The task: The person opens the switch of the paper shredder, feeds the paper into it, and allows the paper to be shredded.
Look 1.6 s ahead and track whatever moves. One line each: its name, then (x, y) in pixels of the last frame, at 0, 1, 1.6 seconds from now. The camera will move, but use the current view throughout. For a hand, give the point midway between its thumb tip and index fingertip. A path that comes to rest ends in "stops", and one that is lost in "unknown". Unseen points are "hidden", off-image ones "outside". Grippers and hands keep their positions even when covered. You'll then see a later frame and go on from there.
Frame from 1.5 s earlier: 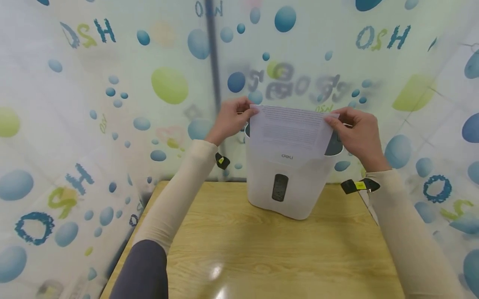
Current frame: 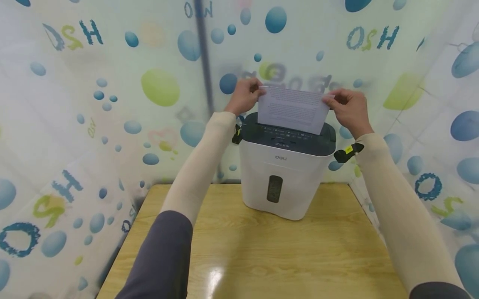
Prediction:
left hand: (260, 91) (258, 96) (262, 102)
right hand: (319, 98) (314, 102) (318, 109)

